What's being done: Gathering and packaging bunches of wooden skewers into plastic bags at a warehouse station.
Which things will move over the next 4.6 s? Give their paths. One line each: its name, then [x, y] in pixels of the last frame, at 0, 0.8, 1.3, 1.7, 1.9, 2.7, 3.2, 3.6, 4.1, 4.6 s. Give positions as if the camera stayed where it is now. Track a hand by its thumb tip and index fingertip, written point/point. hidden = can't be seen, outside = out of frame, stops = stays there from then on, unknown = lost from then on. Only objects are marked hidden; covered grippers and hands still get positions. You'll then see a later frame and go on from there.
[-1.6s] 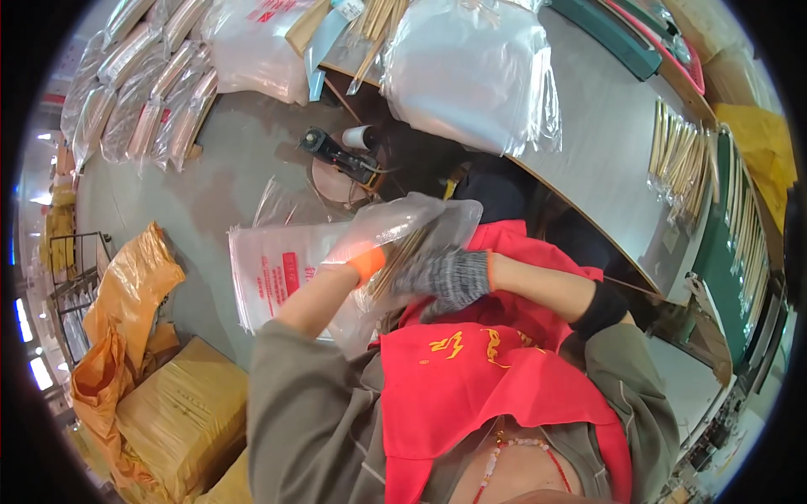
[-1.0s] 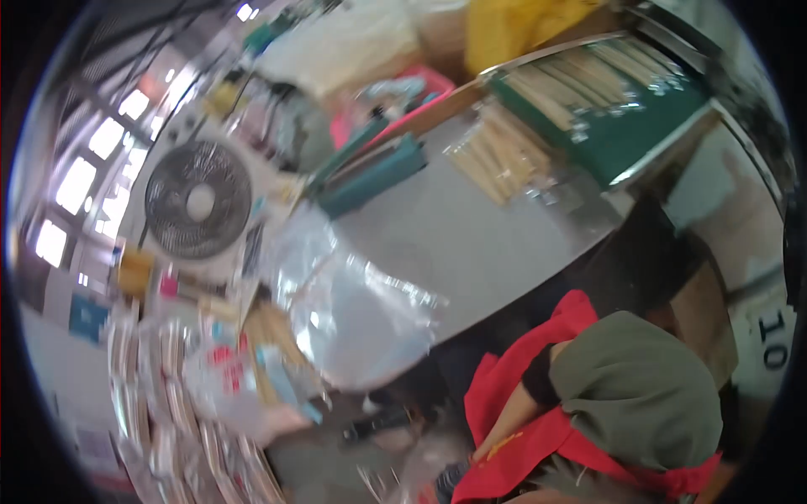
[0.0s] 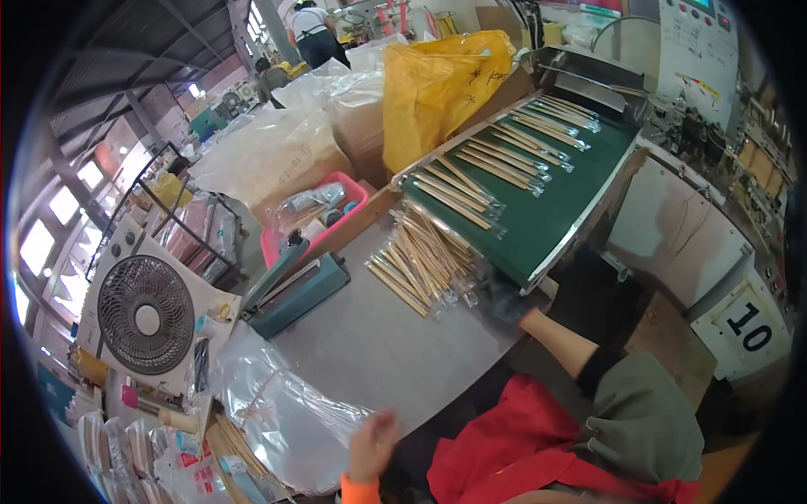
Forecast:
bunch of wrapped wooden skewers: [425, 261] [385, 305] [382, 346] [369, 357] [366, 355] [364, 355] [375, 349] [381, 355] [380, 363] [393, 347]
left hand: [394, 431]/[389, 419] [404, 314]/[367, 313] [362, 368]/[351, 364] [379, 368]/[345, 361] [372, 371]/[345, 364] [377, 372]/[343, 365] [375, 369]/[354, 365] [358, 372]/[343, 366] [359, 377]/[345, 371] [382, 372]/[353, 361]
right hand: [479, 295]/[475, 284] [416, 320]/[418, 308] [403, 267]/[410, 243] [404, 353]/[393, 335] [401, 355]/[393, 334] [398, 341]/[392, 331] [421, 307]/[421, 300] [410, 349]/[401, 334] [411, 356]/[402, 342] [409, 272]/[407, 261]

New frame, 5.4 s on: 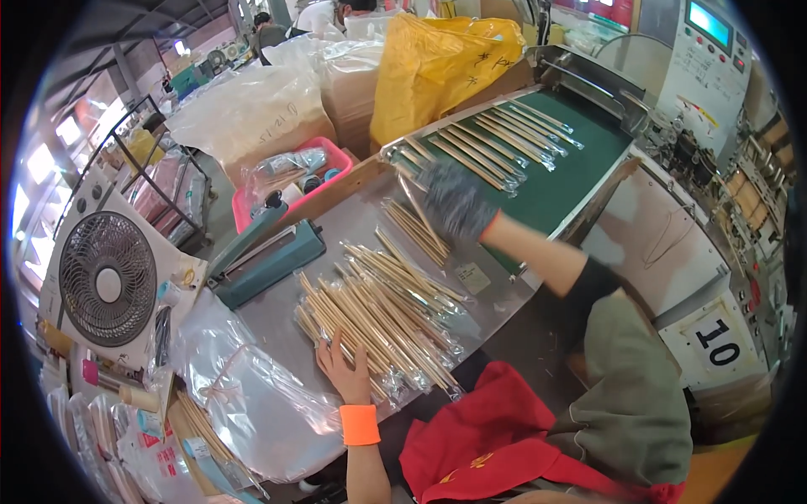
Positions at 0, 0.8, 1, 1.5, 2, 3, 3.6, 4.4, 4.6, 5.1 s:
bunch of wrapped wooden skewers: [378, 325] [381, 308] [384, 300] [370, 337] [431, 437] [434, 453] [437, 461] [417, 439] [437, 429] [367, 382]
clear plastic bag: hidden hidden hidden hidden hidden [288, 427] [312, 405] [373, 390] [397, 384] [366, 386]
left hand: [360, 350]/[337, 333] [368, 338]/[342, 321] [375, 331]/[344, 314] [340, 321]/[332, 314] [436, 449]/[389, 423] [307, 458]/[299, 457] [366, 411]/[366, 409] [388, 440]/[375, 436] [404, 449]/[401, 444] [324, 418]/[322, 413]
right hand: [427, 195]/[416, 179] [472, 166]/[466, 160] [418, 218]/[417, 205] [346, 304]/[354, 285] [445, 422]/[433, 385] [401, 410]/[387, 406] [393, 428]/[374, 422] [465, 433]/[451, 402] [467, 403]/[454, 395] [408, 358]/[401, 354]

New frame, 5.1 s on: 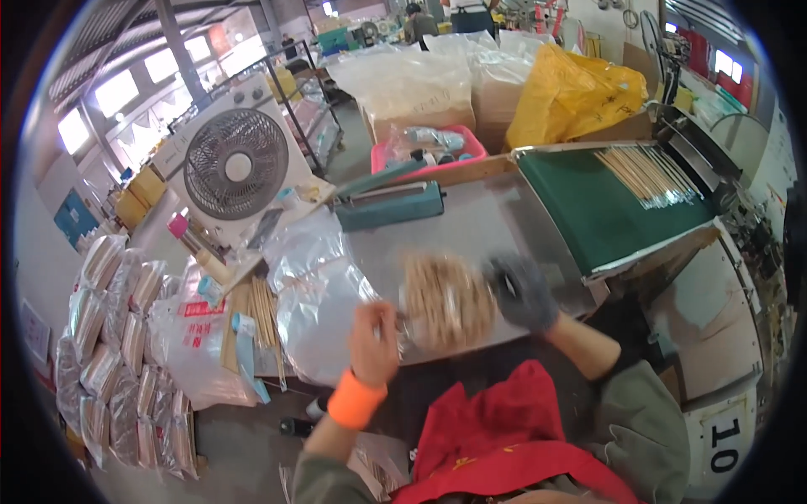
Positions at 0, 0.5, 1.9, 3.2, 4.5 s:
bunch of wrapped wooden skewers: [446, 302] [427, 262] [407, 252] outside hidden
clear plastic bag: [444, 305] [425, 242] [405, 244] [343, 497] hidden
large clear bag with red print: [376, 464] [376, 464] [376, 464] outside [392, 393]
left hand: [395, 320]/[396, 315] [354, 238]/[352, 238] [390, 226]/[399, 230] outside/[292, 499] [397, 501]/[378, 486]
right hand: [487, 296]/[483, 290] [506, 189]/[512, 182] [413, 170]/[414, 163] [353, 472]/[330, 468] [501, 294]/[498, 279]

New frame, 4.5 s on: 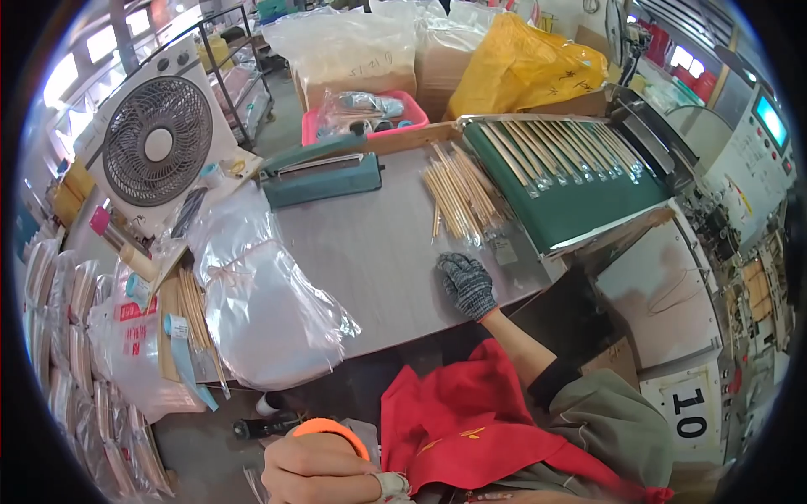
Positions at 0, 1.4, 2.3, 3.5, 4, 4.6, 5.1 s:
bunch of wrapped wooden skewers: [464, 195] [464, 195] [464, 195] [464, 195] [464, 195] [449, 203] [409, 240]
left hand: outside outside outside outside outside [376, 214]/[357, 188] [415, 246]/[384, 230]

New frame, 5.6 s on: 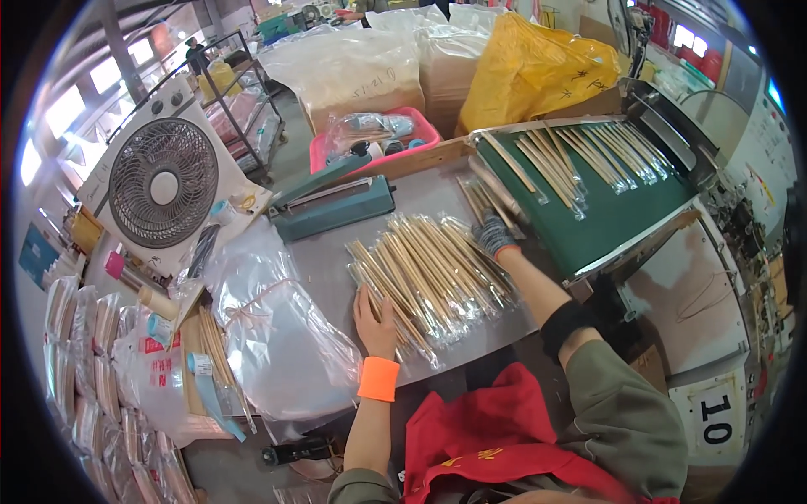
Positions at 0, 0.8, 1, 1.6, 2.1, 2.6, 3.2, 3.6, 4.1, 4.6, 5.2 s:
bunch of wrapped wooden skewers: [429, 277] [399, 293] [393, 288] [413, 281] [419, 269] [426, 253] [432, 260] [429, 268] [426, 411] [452, 426] [446, 426]
left hand: [386, 301]/[362, 286] [406, 313]/[368, 289] [402, 306]/[364, 284] [400, 301]/[367, 281] [405, 292]/[373, 272] [408, 272]/[377, 254] [411, 287]/[381, 273] [376, 276]/[382, 274] [422, 408]/[386, 379] [456, 409]/[436, 379] [315, 415]/[302, 408]
right hand: [470, 225]/[478, 216] [426, 280]/[424, 266] [424, 273]/[421, 257] [465, 263]/[464, 242] [557, 158]/[567, 142] [592, 156]/[601, 160] [462, 204]/[466, 198] [445, 212]/[462, 207] [447, 386]/[448, 353] [435, 384]/[418, 346] [430, 375]/[422, 369]

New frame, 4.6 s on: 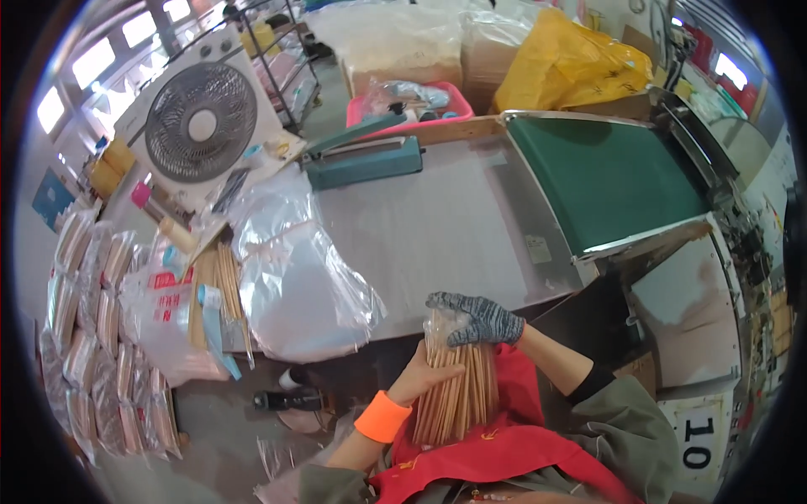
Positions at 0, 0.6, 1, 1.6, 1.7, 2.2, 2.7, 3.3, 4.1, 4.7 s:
bunch of wrapped wooden skewers: [456, 378] [455, 376] [454, 377] [454, 390] [452, 377] [448, 370] [437, 354] [404, 255] [401, 252] [386, 211]
clear plastic bag: hidden [312, 303] [331, 285] [398, 307] [422, 312] [433, 299] [431, 342] [397, 240] [395, 236] [384, 203]
left hand: [463, 363]/[449, 330] [321, 347]/[310, 338] [352, 296]/[357, 301] [439, 360]/[438, 359] [445, 384]/[443, 383] [410, 367]/[410, 362] [402, 370]/[408, 364] [275, 220]/[274, 216] [385, 223]/[383, 216] [355, 175]/[346, 175]
right hand: [448, 334]/[439, 293] [445, 323]/[438, 316] [443, 322]/[436, 316] [429, 351]/[425, 316] [454, 371]/[455, 333] [490, 362]/[488, 337] [480, 353]/[470, 347] [506, 200]/[490, 193] [376, 153]/[367, 150] [396, 125]/[396, 116]

